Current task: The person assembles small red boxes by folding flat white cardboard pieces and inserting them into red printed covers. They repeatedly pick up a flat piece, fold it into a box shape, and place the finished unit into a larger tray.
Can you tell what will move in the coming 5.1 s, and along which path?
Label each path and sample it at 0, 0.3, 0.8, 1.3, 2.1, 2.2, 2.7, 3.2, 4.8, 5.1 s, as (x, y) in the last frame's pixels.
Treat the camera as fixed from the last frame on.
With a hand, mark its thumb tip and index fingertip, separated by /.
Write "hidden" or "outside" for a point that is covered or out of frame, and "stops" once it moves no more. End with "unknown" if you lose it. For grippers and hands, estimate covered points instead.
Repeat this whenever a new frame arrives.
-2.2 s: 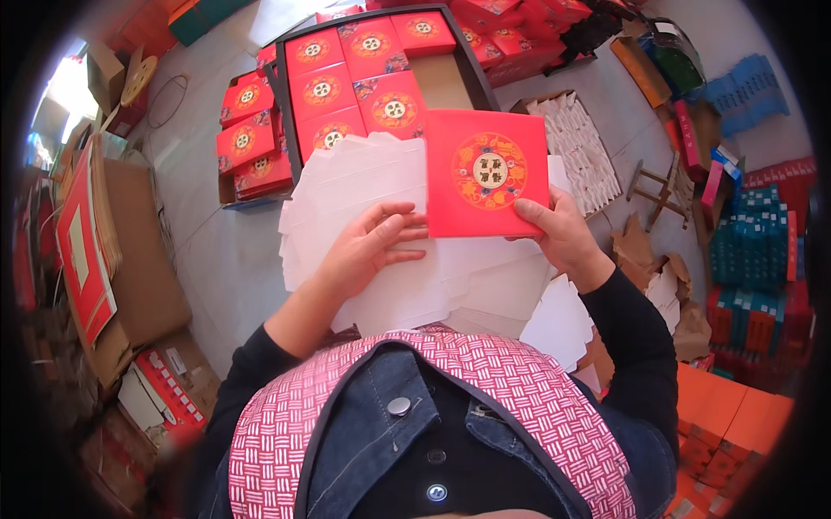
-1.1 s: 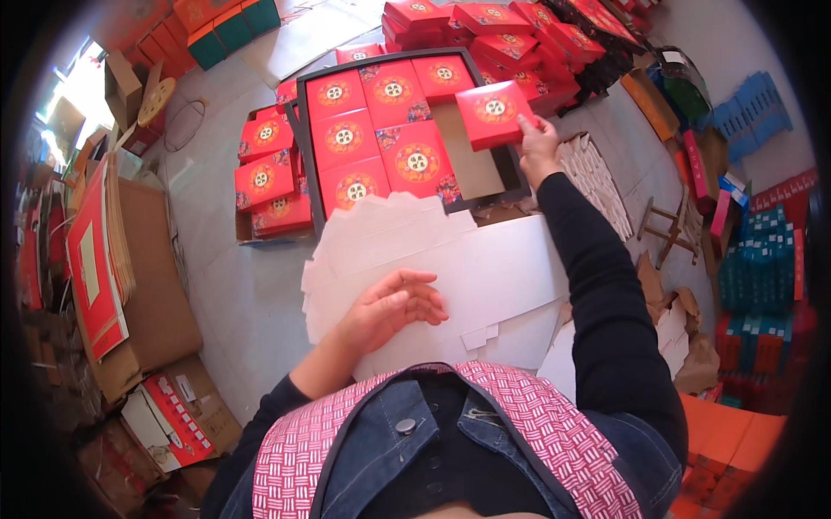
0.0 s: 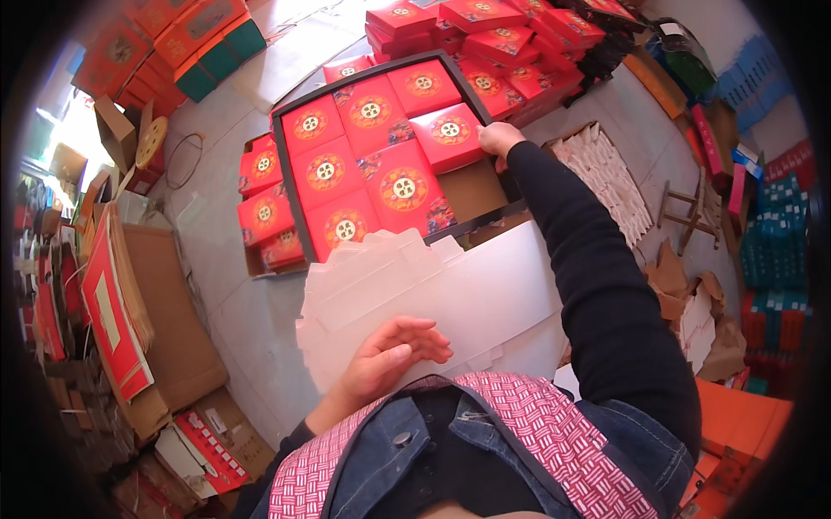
red and white folding carton: (467, 298) (467, 298) (467, 298) (467, 298) (475, 321) (461, 347) (475, 325) (431, 348) (498, 403) (325, 213)
left hand: (407, 349)/(431, 324) (411, 349)/(436, 326) (416, 354)/(441, 331) (410, 347)/(426, 332) (334, 353)/(338, 342) (334, 354)/(339, 344) (338, 387)/(349, 371) (380, 412)/(365, 388) (420, 400)/(439, 393) (269, 311)/(289, 305)
right hand: (473, 122)/(493, 150) (481, 128)/(491, 132) (461, 183)/(458, 161) (511, 302)/(492, 255) (417, 415)/(396, 394) (412, 456)/(382, 443) (375, 398)/(396, 384) (468, 437)/(469, 436) (496, 414)/(476, 388) (643, 319)/(641, 248)

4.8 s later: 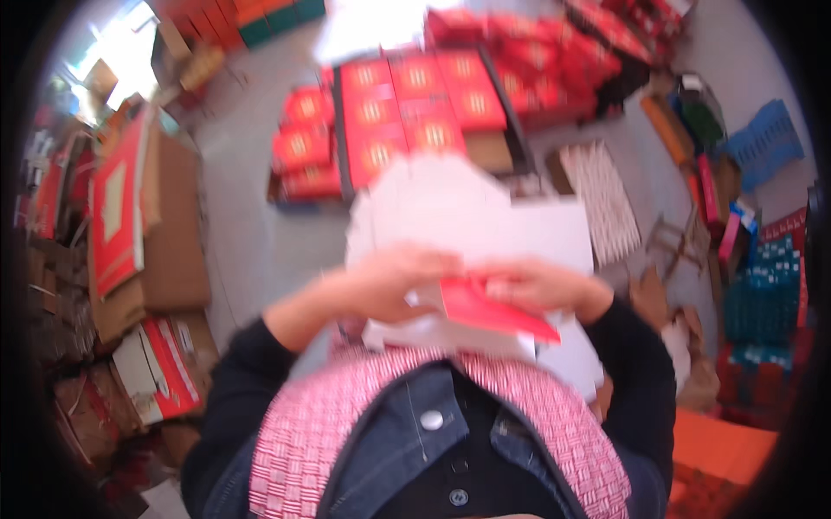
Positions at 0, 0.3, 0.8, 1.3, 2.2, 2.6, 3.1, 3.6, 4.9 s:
red and white folding carton: (480, 305) (371, 85) (380, 151) (463, 224) (444, 265) stops
left hand: (416, 250)/(435, 241) (324, 115)/(336, 122) (342, 212)/(349, 201) (405, 225)/(424, 181) (439, 263)/(441, 248) (439, 261)/(440, 244) (438, 266)/(442, 248) (435, 268)/(431, 249) (433, 244)/(440, 238)
right hand: (484, 278)/(466, 258) (609, 169)/(605, 138) (529, 180)/(533, 166) (532, 196)/(528, 184) (476, 245)/(454, 221) (460, 257)/(443, 218) (476, 245)/(454, 218) (474, 247)/(448, 223) (485, 256)/(452, 229)

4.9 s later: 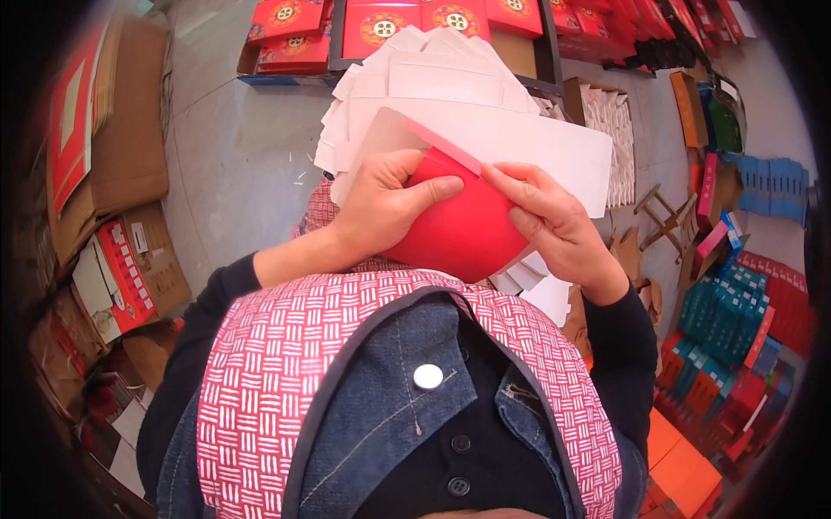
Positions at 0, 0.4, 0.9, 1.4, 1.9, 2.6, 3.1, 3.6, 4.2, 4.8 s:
red and white folding carton: (457, 214) (460, 215) (484, 135) (441, 189) (450, 191) (445, 194) (443, 190) (438, 194) (431, 204) (397, 127)
left hand: (455, 181)/(462, 174) (460, 188)/(463, 183) (418, 78)/(371, 8) (405, 120)/(426, 96) (413, 125)/(436, 119) (414, 134)/(423, 104) (414, 130)/(421, 118) (446, 150)/(443, 135) (480, 173)/(472, 137) (362, 48)/(375, 68)
right hand: (514, 211)/(485, 169) (518, 220)/(485, 180) (537, 170)/(556, 114) (512, 159)/(502, 137) (525, 127)/(530, 137) (480, 142)/(461, 116) (535, 131)/(520, 119) (510, 145)/(503, 140) (499, 178)/(495, 157) (550, 150)/(548, 150)

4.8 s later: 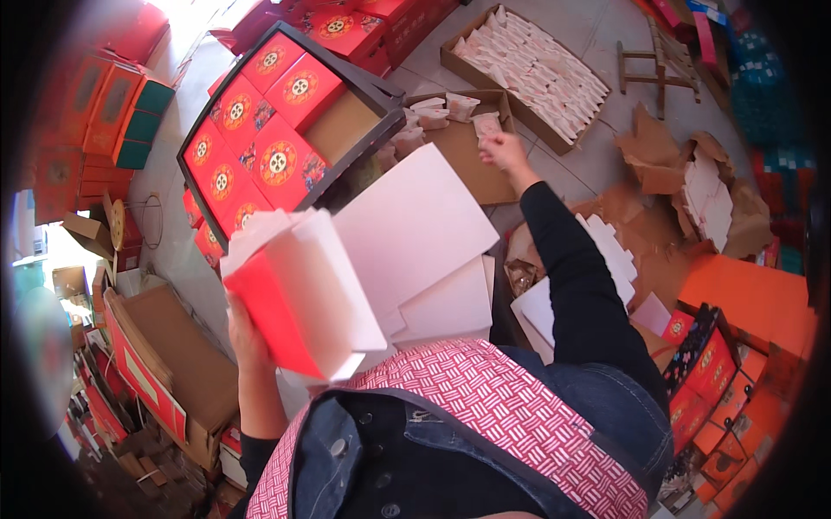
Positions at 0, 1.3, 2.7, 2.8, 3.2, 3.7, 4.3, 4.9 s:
red and white folding carton: (301, 298) (296, 260) (340, 366) (339, 366) (333, 373) (325, 370) (328, 367) (338, 363)
small white wrapped packet: (487, 127) (439, 122) hidden hidden hidden hidden hidden hidden
left hand: (226, 291)/(256, 273) (240, 277)/(254, 255) (293, 347)/(292, 325) (291, 341)/(295, 326) (291, 350)/(289, 334) (302, 355)/(267, 327) (315, 360)/(295, 355) (304, 347)/(291, 350)
right hand: (479, 141)/(479, 141) (486, 158)/(481, 170) (368, 336)/(355, 319) (366, 317)/(348, 295) (313, 328)/(311, 313) (324, 333)/(289, 327) (330, 331)/(296, 325) (346, 286)/(338, 274)

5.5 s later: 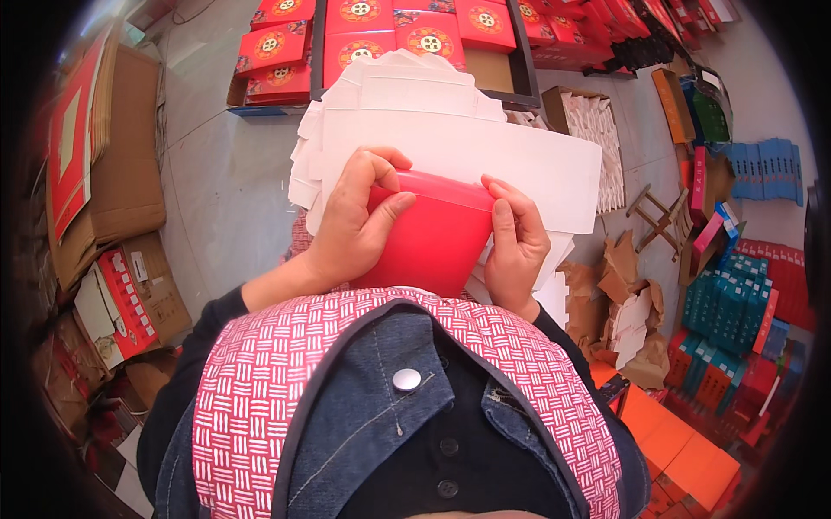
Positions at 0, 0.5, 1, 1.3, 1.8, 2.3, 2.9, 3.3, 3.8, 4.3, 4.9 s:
red and white folding carton: (426, 236) (416, 235) (415, 242) (414, 242) (413, 247) (414, 250) (417, 235) (419, 239) (417, 245) (414, 244) (434, 224)
left hand: (407, 200)/(392, 184) (373, 188)/(400, 148) (373, 196)/(400, 184) (373, 195)/(394, 193) (366, 209)/(391, 209) (368, 213)/(407, 210) (387, 184)/(392, 175) (401, 209)/(402, 182) (411, 234)/(410, 208) (410, 232)/(407, 207) (366, 130)/(423, 97)
right hand: (498, 202)/(488, 190) (486, 218)/(485, 208) (496, 230)/(492, 223) (499, 230)/(491, 223) (492, 235)/(483, 222) (511, 238)/(475, 225) (447, 235)/(461, 200) (442, 244)/(459, 212) (452, 246)/(451, 217) (449, 239)/(445, 215) (452, 218)/(390, 210)

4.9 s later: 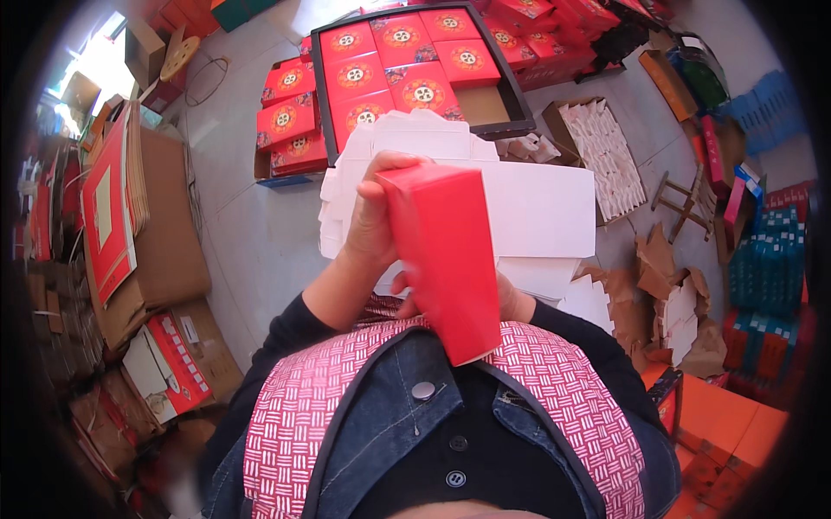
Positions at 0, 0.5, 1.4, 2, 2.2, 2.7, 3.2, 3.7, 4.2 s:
red and white folding carton: (445, 253) (532, 87) (495, 94) (503, 89) stops
left hand: (371, 185)/(414, 148) (415, 186)/(423, 171) (470, 133)/(471, 94) (472, 131)/(490, 99) (473, 130)/(491, 100) (476, 126)/(493, 100) (477, 125)/(492, 100) (474, 126)/(486, 113) (469, 111)/(465, 79)
right hand: (461, 245)/(409, 249) (571, 113)/(558, 114) (513, 105)/(517, 117) (519, 121)/(524, 104) (521, 125)/(525, 107) (531, 117)/(522, 118) (531, 121)/(527, 115) (525, 119)/(525, 119) (519, 121)/(523, 123)

